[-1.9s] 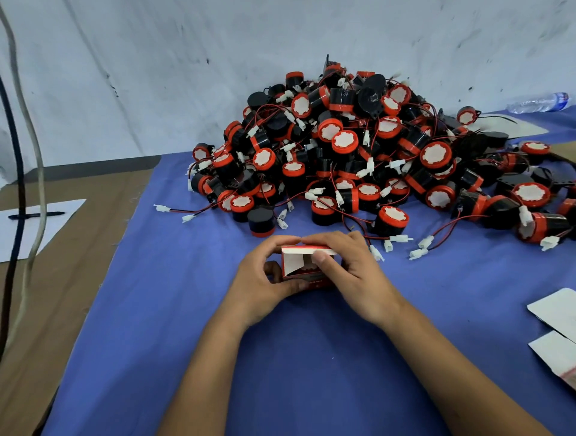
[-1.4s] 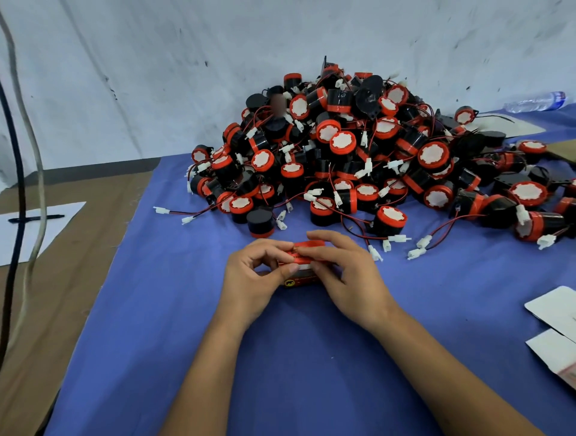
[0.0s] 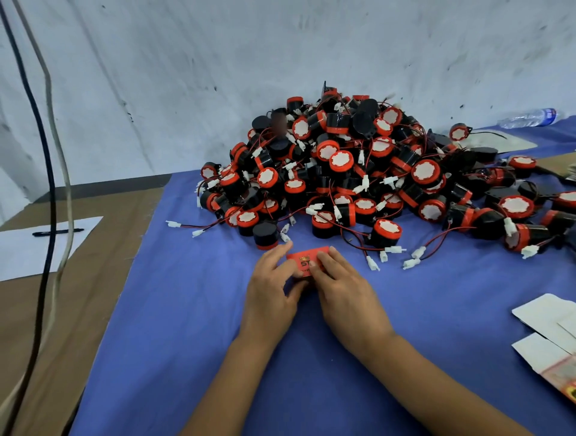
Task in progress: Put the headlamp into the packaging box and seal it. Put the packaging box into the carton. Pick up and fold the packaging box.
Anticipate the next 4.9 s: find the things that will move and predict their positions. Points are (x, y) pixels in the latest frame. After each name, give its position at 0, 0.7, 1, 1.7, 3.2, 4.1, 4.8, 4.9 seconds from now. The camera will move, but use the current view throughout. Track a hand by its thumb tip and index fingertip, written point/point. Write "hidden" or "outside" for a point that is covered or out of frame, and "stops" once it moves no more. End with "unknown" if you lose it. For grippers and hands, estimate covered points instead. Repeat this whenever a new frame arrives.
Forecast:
red packaging box: (308, 263) outside outside hidden hidden hidden hidden hidden
red packaging box: (552, 346) (552, 346) (552, 346) (552, 346) (288, 265) (309, 266) (288, 251) (288, 252)
left hand: (302, 279)/(299, 272) outside outside outside (266, 274)/(270, 251) (317, 289)/(279, 212) (297, 247)/(280, 223) (291, 247)/(273, 223)
right hand: (325, 291)/(315, 265) outside outside outside (284, 302)/(305, 225) (315, 246)/(291, 260) (305, 258)/(300, 230) (314, 264)/(298, 235)

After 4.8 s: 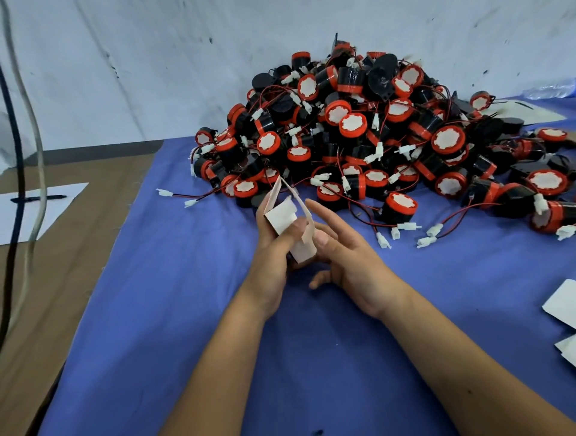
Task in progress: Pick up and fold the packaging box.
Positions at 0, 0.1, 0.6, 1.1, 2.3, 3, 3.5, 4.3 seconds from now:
red packaging box: (290, 225) (290, 226) (288, 224) (306, 234) (323, 226) (318, 231) (324, 232) (317, 230)
left hand: (302, 219)/(282, 192) (295, 219)/(274, 192) (285, 215)/(276, 199) (278, 204)/(294, 202) (298, 215)/(318, 201) (289, 212)/(313, 201) (298, 214)/(321, 206) (313, 214)/(311, 209)
right hand: (311, 231)/(305, 200) (320, 239)/(303, 205) (303, 240)/(302, 214) (303, 255)/(314, 235) (318, 230)/(315, 227) (314, 248)/(312, 223) (313, 252)/(309, 220) (309, 252)/(311, 239)

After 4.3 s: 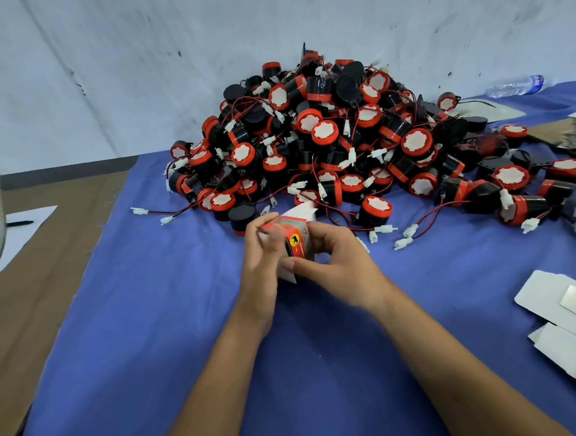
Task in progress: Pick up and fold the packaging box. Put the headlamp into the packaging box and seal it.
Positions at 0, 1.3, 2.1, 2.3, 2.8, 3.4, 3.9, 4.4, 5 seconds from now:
red packaging box: (290, 243) (250, 252) (290, 258) (276, 247) (286, 244) (287, 251) (284, 249) (256, 249) (279, 243)
red and black headlamp: (374, 210) (294, 279) (274, 245) (291, 240) (290, 251) (285, 253) (289, 253) (255, 254) hidden
red and black headlamp: (306, 199) (306, 199) (306, 199) (306, 199) (306, 199) (306, 199) (310, 216) (322, 246) (328, 238)
red and black headlamp: (330, 191) (330, 191) (330, 191) (330, 191) (330, 191) (330, 191) (338, 220) (349, 225) (359, 229)
left hand: (286, 226)/(286, 219) (236, 258)/(241, 244) (284, 265)/(279, 235) (275, 254)/(284, 234) (278, 243)/(286, 226) (282, 244)/(275, 232) (292, 243)/(279, 232) (258, 243)/(246, 238) (292, 256)/(284, 237)
right hand: (286, 264)/(288, 250) (291, 303)/(289, 254) (259, 261)/(270, 218) (270, 253)/(292, 226) (282, 261)/(286, 237) (313, 239)/(345, 259) (324, 243)/(313, 241) (328, 225)/(328, 241) (289, 248)/(276, 241)

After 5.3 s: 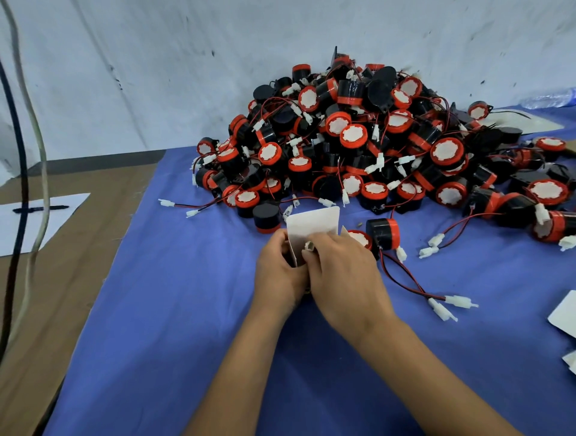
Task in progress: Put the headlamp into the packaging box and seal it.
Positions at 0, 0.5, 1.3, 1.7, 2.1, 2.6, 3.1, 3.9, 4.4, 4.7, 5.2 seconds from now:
red packaging box: (308, 241) (310, 239) (311, 243) (316, 254) (310, 254) (297, 265) (306, 266) (301, 264) (304, 261) (303, 254) (301, 250)
left hand: (316, 255)/(307, 237) (308, 251)/(310, 245) (317, 287)/(315, 237) (312, 281)/(304, 234) (281, 240)/(292, 233) (279, 262)/(289, 251) (304, 276)/(298, 257) (301, 287)/(301, 239) (299, 283)/(299, 236) (293, 264)/(291, 245) (288, 260)/(298, 248)
right hand: (311, 248)/(312, 259) (296, 251)/(300, 260) (298, 270)/(307, 280) (365, 218)/(353, 215) (322, 248)/(326, 223) (307, 264)/(305, 253) (309, 280)/(307, 252) (317, 256)/(298, 237) (314, 260)/(306, 247) (323, 255)/(314, 244) (313, 262)/(309, 255)

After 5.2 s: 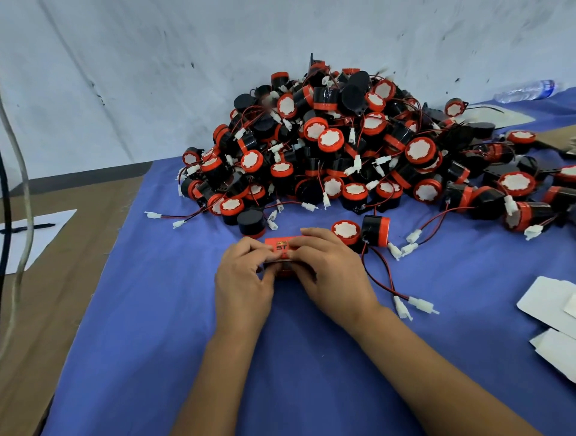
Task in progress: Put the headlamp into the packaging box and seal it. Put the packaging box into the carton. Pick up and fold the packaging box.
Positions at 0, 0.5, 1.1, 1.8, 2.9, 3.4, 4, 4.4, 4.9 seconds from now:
red packaging box: (283, 254) (280, 251) (554, 179) hidden hidden hidden hidden hidden hidden
red packaging box: (553, 327) (553, 327) (553, 327) (553, 327) outside (488, 259) (286, 259) (289, 256) (260, 248)
left hand: (271, 264)/(280, 252) (273, 273)/(279, 260) (525, 219)/(557, 193) outside (574, 313)/(539, 287) (454, 222)/(460, 224) (263, 283)/(251, 224) (315, 288)/(253, 200) (274, 248)/(262, 230)
right hand: (295, 265)/(291, 258) (295, 267)/(291, 260) (550, 201)/(546, 179) outside (560, 284)/outside (500, 320)/(517, 199) (290, 251)/(285, 244) (295, 236)/(285, 254) (299, 241)/(293, 217)

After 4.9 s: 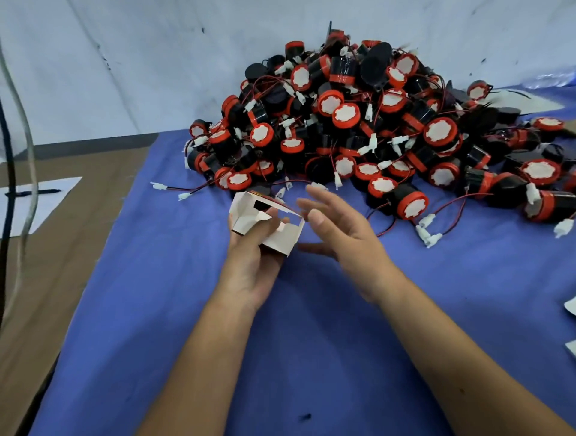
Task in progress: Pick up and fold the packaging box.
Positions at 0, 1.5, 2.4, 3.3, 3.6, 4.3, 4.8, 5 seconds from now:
red packaging box: (267, 224) (290, 230) (305, 227) (314, 233) (316, 231) (308, 229) (322, 208) (299, 216)
left hand: (283, 223)/(270, 206) (280, 212)/(288, 207) (284, 209)/(293, 186) (296, 256)/(307, 200) (297, 259)/(305, 201) (301, 245)/(298, 200) (313, 260)/(302, 204) (299, 223)/(296, 213)
right hand: (310, 217)/(305, 193) (296, 231)/(299, 210) (306, 216)/(306, 213) (314, 234)/(308, 207) (315, 234)/(310, 206) (304, 239)/(310, 218) (315, 243)/(325, 233) (313, 257)/(296, 246)

